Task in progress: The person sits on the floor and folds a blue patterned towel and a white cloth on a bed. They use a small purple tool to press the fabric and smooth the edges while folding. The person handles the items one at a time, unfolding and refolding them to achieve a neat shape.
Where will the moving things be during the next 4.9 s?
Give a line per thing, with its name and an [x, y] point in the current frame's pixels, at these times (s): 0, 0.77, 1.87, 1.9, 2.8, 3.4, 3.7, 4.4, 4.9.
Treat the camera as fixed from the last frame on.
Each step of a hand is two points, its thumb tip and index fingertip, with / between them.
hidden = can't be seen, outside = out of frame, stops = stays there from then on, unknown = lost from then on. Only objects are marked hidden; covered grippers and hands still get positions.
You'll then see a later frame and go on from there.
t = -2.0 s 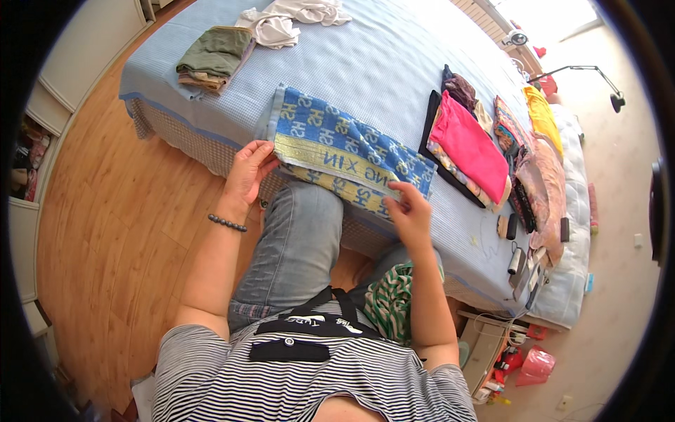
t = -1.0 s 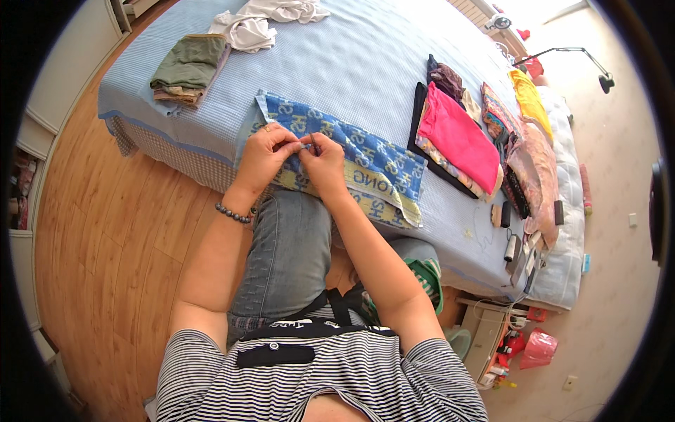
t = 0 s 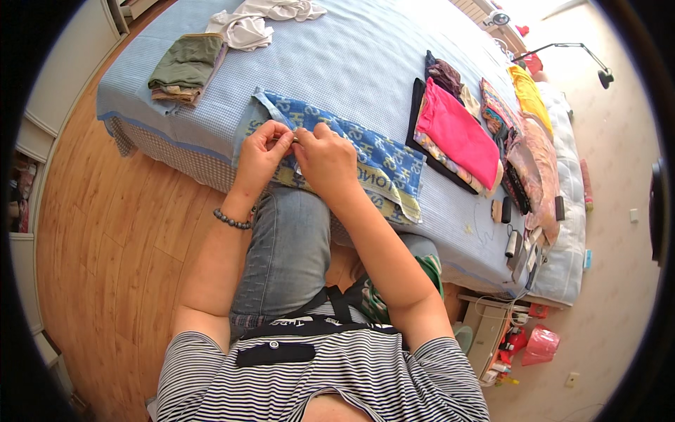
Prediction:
blue and yellow patterned towel: [359, 160] [337, 156] stops
small purple thread snips: [296, 138] [301, 161] [303, 148] [304, 148] [284, 174] [265, 168] [290, 170] [300, 147] [288, 143]
left hand: [291, 133]/[292, 138] [244, 139]/[249, 141] [266, 164]/[265, 159] [267, 164]/[265, 159] [248, 163]/[252, 163] [251, 165]/[256, 166] [240, 166]/[245, 165] [260, 135]/[257, 123] [244, 119]/[246, 123]
right hand: [299, 146]/[304, 137] [282, 169]/[288, 152] [288, 158]/[289, 151] [289, 158]/[289, 151] [282, 177]/[281, 160] [279, 175]/[272, 158] [284, 170]/[288, 154] [288, 146]/[294, 136] [280, 145]/[286, 133]

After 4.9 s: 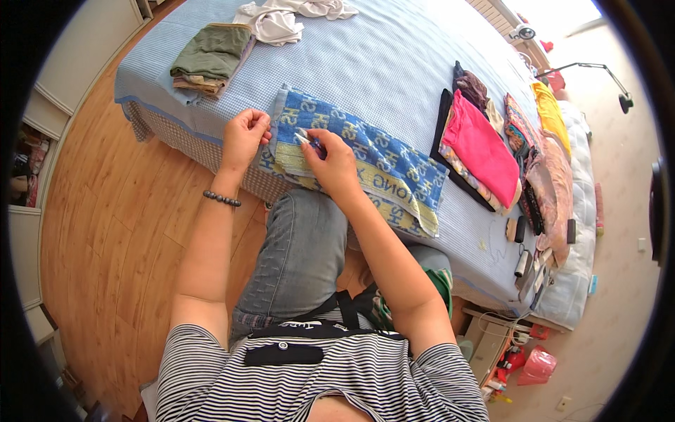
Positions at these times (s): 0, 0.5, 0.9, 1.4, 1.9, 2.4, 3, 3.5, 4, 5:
small purple thread snips: [312, 145] [277, 123] [318, 130] [316, 134] [295, 128] [276, 118] [327, 151] [384, 195] [418, 201] [500, 244]
left hand: [268, 115]/[270, 120] [270, 119]/[272, 122] [271, 111]/[271, 110] [281, 121]/[280, 113] [271, 106]/[270, 113] [268, 106]/[267, 114] [290, 128]/[299, 135] [341, 162]/[362, 161] [378, 173]/[402, 183] [297, 145]/[315, 142]
right hand: [303, 145]/[310, 134] [287, 137]/[287, 122] [307, 131]/[316, 122] [307, 134]/[314, 126] [290, 135]/[299, 121] [286, 131]/[287, 123] [299, 156]/[306, 131] [362, 194]/[366, 172] [401, 197]/[398, 198] [489, 238]/[488, 245]

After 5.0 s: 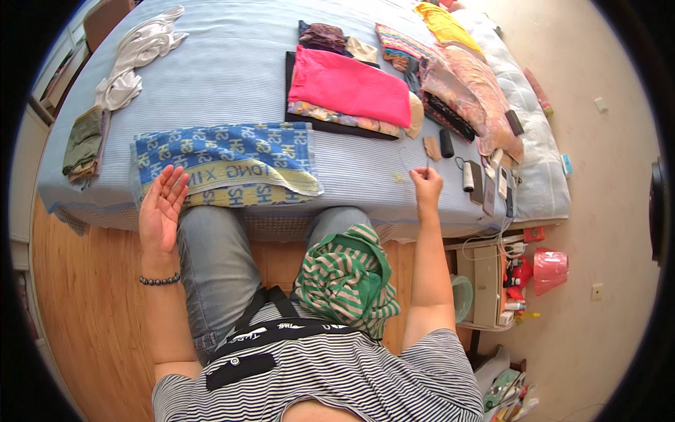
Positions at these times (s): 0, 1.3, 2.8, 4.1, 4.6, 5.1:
blue and yellow patterned towel: [227, 164] [206, 139] [211, 162] [259, 210] [260, 209] [269, 205]
small purple thread snips: [427, 169] [375, 66] hidden [375, 213] [333, 159] [354, 167]
left hand: [155, 179]/[172, 168] [100, 95]/[103, 86] [112, 168]/[119, 166] [190, 262]/[190, 255] [180, 206]/[178, 196] [197, 211]/[198, 201]
right hand: [411, 169]/[414, 176] [356, 63]/[358, 67] [335, 165]/[333, 159] [367, 215]/[365, 209] [329, 167]/[329, 153] [341, 170]/[346, 161]

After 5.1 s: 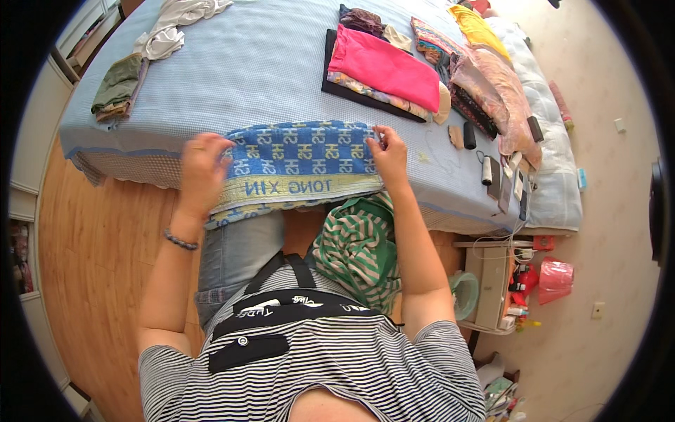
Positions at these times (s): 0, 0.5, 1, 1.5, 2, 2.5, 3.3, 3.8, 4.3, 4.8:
blue and yellow patterned towel: [295, 166] [286, 161] [284, 159] [283, 109] [230, 93] [232, 95] [233, 95] [235, 94] [235, 94] [244, 96]
small purple thread snips: [381, 139] [351, 167] [366, 151] [327, 118] [282, 85] [280, 97] [267, 97] [288, 101] [319, 117] [439, 153]
left hand: [225, 158]/[228, 147] [304, 181]/[304, 178] [299, 184]/[308, 169] [234, 111]/[227, 108] [256, 99]/[263, 87] [256, 87]/[253, 88] [256, 83]/[253, 86] [257, 77]/[256, 83] [300, 122]/[298, 119] [191, 111]/[182, 98]
right hand: [369, 140]/[374, 133] [340, 167]/[345, 159] [355, 156]/[364, 153] [351, 77]/[364, 72] [276, 88]/[279, 83] [274, 101]/[276, 90] [266, 101]/[266, 93] [273, 100]/[278, 95] [303, 115]/[305, 124] [429, 150]/[429, 157]

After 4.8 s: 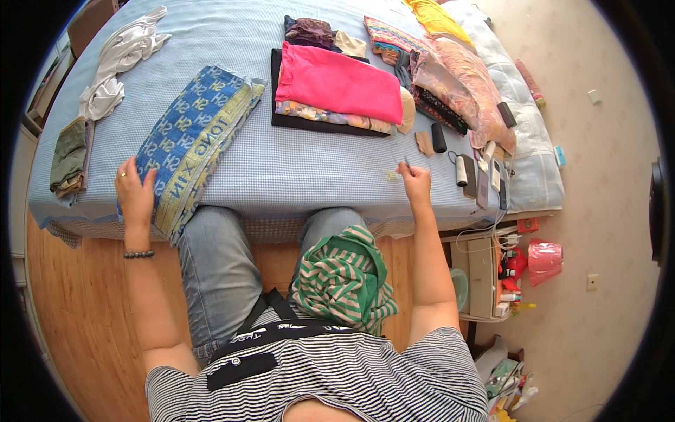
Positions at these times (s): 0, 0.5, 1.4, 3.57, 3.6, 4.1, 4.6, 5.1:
blue and yellow patterned towel: [195, 142] [190, 151] [232, 172] [243, 202] [241, 202] [177, 128] [147, 124] [182, 174]
small purple thread snips: [408, 166] [356, 152] hidden [304, 112] [298, 112] [341, 11] [324, 105] [313, 186]
left hand: [145, 170]/[134, 157] [137, 186]/[128, 187] [171, 268]/[173, 251] [152, 234]/[162, 228] [150, 232]/[160, 225] [46, 109]/[65, 99] [89, 199]/[90, 180] [124, 257]/[124, 241]
right hand: [398, 164]/[399, 170] [343, 153]/[348, 148] [427, 107]/[418, 105] [293, 117]/[303, 115] [291, 117]/[300, 114] [318, 4]/[321, 6] [309, 142]/[306, 131] [300, 195]/[308, 194]

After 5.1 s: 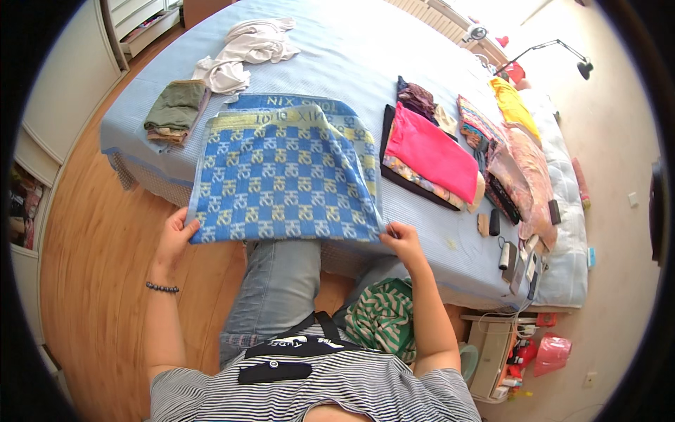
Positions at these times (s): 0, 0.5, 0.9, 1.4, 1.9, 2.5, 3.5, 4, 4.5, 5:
blue and yellow patterned towel: [287, 177] [293, 177] [295, 174] [291, 175] [289, 173] [289, 173] [289, 174] [295, 179] [296, 175] [300, 170]
small purple thread snips: [392, 232] [374, 118] [364, 113] [288, 118] [272, 124] [272, 124] [282, 123] [330, 142] [371, 125] [377, 114]
left hand: [200, 221]/[204, 208] [206, 147]/[200, 140] [258, 132]/[258, 121] [260, 114]/[258, 119] [260, 115]/[256, 117] [261, 116]/[258, 116] [254, 112]/[250, 116] [247, 108]/[248, 109] [240, 124]/[241, 118] [245, 97]/[241, 98]
right hand: [379, 236]/[385, 237] [372, 120]/[372, 112] [369, 121]/[369, 113] [285, 123]/[292, 118] [271, 129]/[270, 120] [269, 126]/[269, 120] [275, 124]/[279, 119] [325, 145]/[332, 135] [366, 133]/[374, 130] [376, 119]/[384, 112]

